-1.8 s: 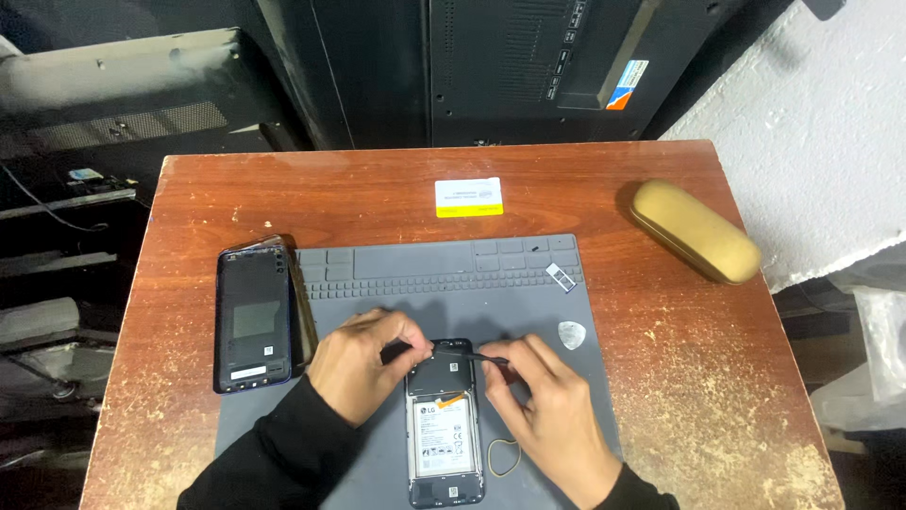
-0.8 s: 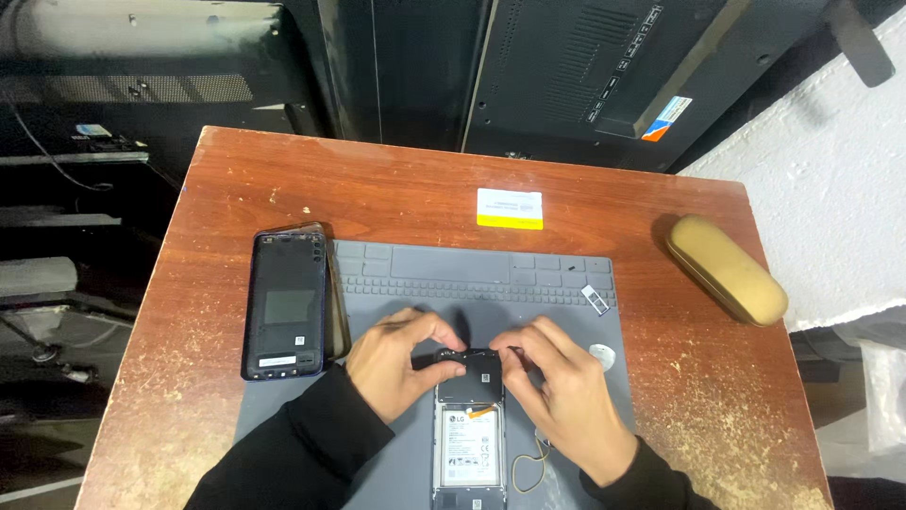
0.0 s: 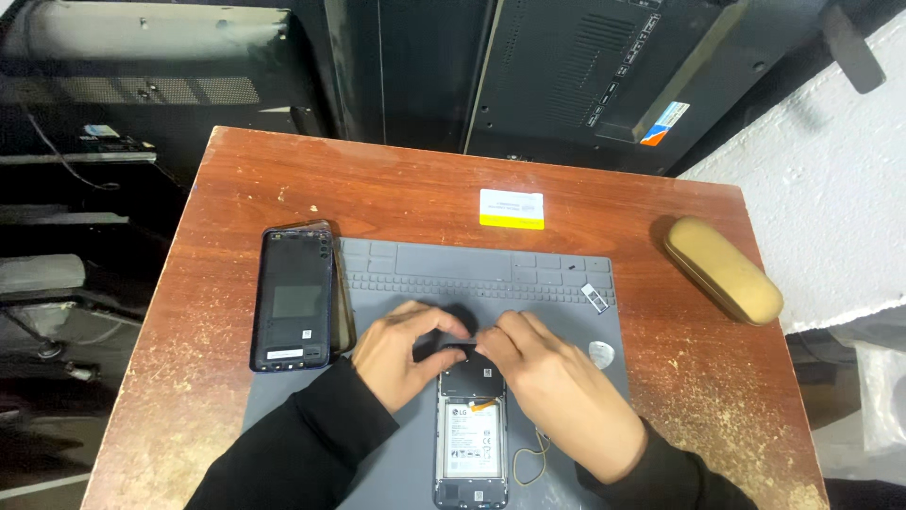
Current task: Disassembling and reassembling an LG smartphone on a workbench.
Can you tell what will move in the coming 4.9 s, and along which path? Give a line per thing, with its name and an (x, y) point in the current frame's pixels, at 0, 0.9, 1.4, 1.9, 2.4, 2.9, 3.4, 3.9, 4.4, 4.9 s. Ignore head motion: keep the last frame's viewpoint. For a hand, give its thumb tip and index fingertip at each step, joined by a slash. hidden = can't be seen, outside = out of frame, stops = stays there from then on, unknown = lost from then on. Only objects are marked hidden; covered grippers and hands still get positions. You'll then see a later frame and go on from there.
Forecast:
left hand: (463, 354)/(462, 338) (484, 358)/(471, 330) (473, 342)/(467, 340) (477, 345)/(457, 349) (482, 349)/(477, 317) (465, 330)/(465, 321) (469, 332)/(465, 325) stops
right hand: (514, 367)/(492, 358) (467, 343)/(492, 346) (456, 349)/(492, 341) (462, 345)/(496, 351) (540, 327)/(548, 324) (522, 368)/(518, 352) (516, 362)/(513, 354) (515, 361)/(523, 356) (508, 354)/(510, 348) (506, 351)/(505, 348)

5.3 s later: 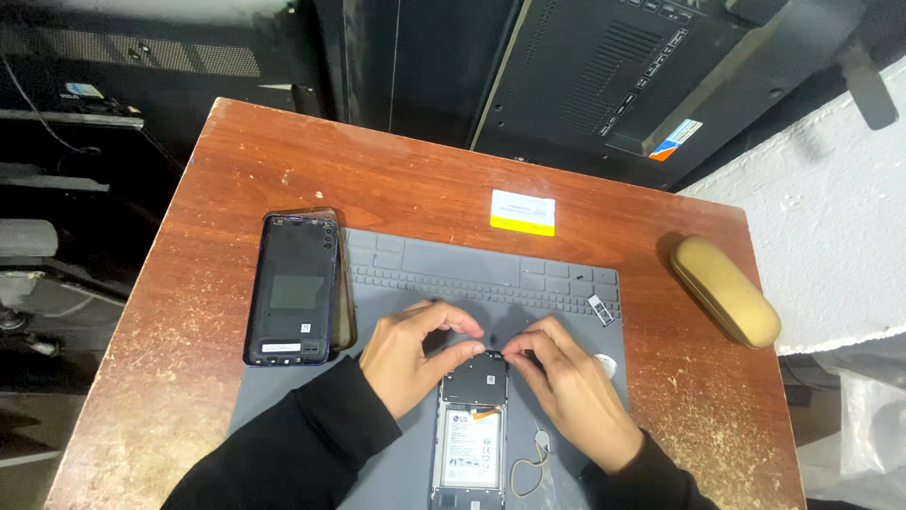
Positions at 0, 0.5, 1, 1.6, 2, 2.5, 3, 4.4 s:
small black precision screwdriver: (521, 354) (516, 357) (516, 356) (520, 356) (524, 355) (523, 354) (523, 357) (542, 356)

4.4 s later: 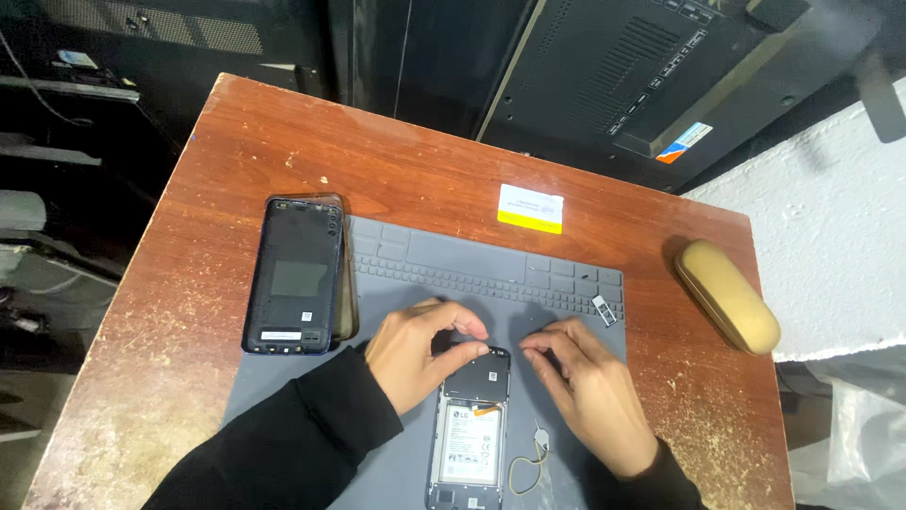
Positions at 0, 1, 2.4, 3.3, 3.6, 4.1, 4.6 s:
small black precision screwdriver: (546, 356) (532, 358) (565, 352) (555, 354) stops
left hand: (485, 349)/(480, 338) (498, 352)/(496, 343) (508, 352)/(503, 358) (519, 353)/(512, 357) stops
right hand: (529, 357)/(524, 351) (517, 361)/(516, 358) (589, 347)/(560, 349) (580, 351)/(553, 351) stops

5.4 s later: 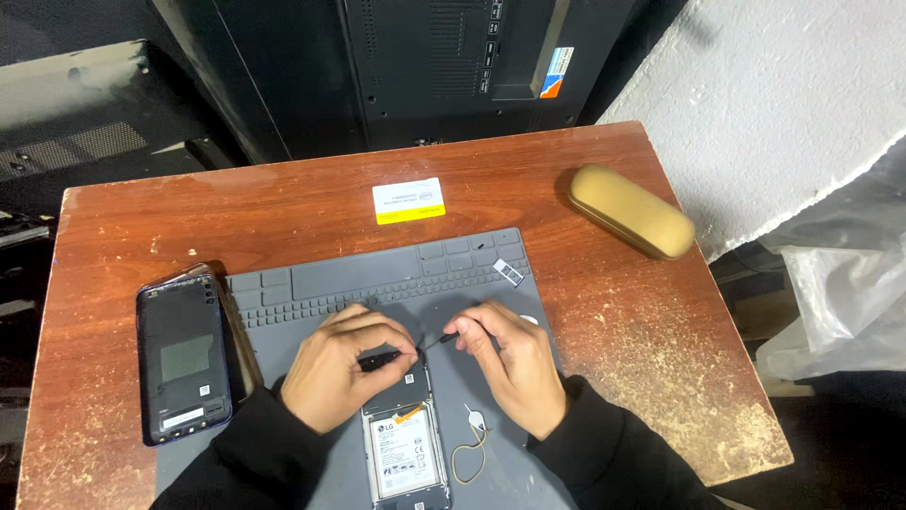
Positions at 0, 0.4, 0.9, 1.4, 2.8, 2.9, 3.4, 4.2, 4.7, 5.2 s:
small black precision screwdriver: (447, 337) (445, 338) (445, 338) hidden (432, 349) (431, 350) (430, 353) (437, 355) (438, 360) (457, 355)
left hand: (415, 354)/(411, 361) (414, 353)/(411, 360) (414, 353)/(409, 358) (412, 351)/(409, 356) (399, 344)/(396, 350) stops
right hand: (465, 322)/(449, 334) (463, 326)/(447, 335) (462, 326)/(446, 335) (478, 319)/(476, 338) (417, 350)/(413, 347) (418, 351)/(414, 347) (413, 352)/(413, 348) (414, 352)/(413, 349) (412, 352)/(408, 347) (445, 345)/(419, 334)

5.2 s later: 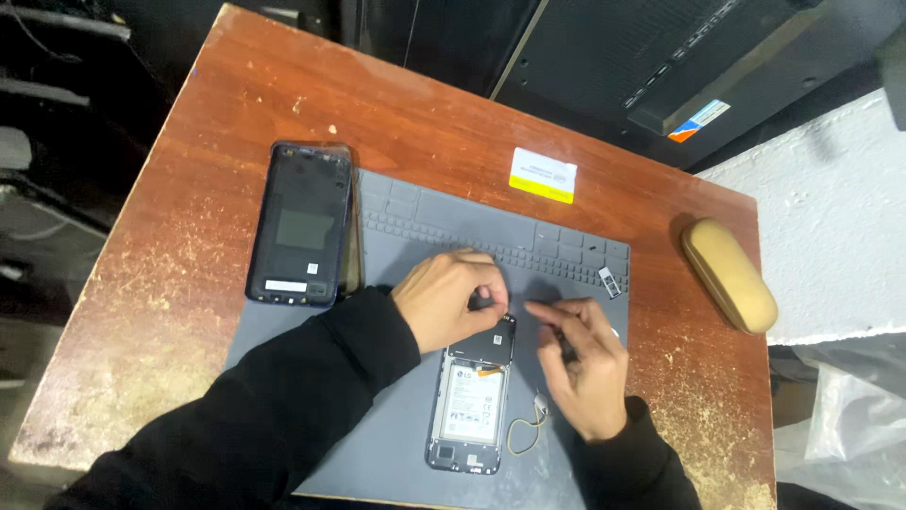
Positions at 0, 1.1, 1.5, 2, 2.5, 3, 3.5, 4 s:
small black precision screwdriver: (562, 341) (571, 324) (570, 323) (562, 320) (550, 304) hidden hidden hidden
left hand: (497, 305)/(495, 310) (513, 310)/(512, 317) (514, 311)/(512, 316) (527, 319)/(528, 310) (532, 318)/(528, 316) (541, 316)/(522, 318) (545, 337)/(533, 309) (533, 324)/(530, 309)
right hand: (551, 327)/(530, 307) (559, 321)/(542, 323) (558, 319)/(542, 321) (531, 318)/(540, 315) (553, 311)/(550, 302) (532, 310)/(559, 321) (535, 310)/(558, 321) (533, 304)/(560, 329)

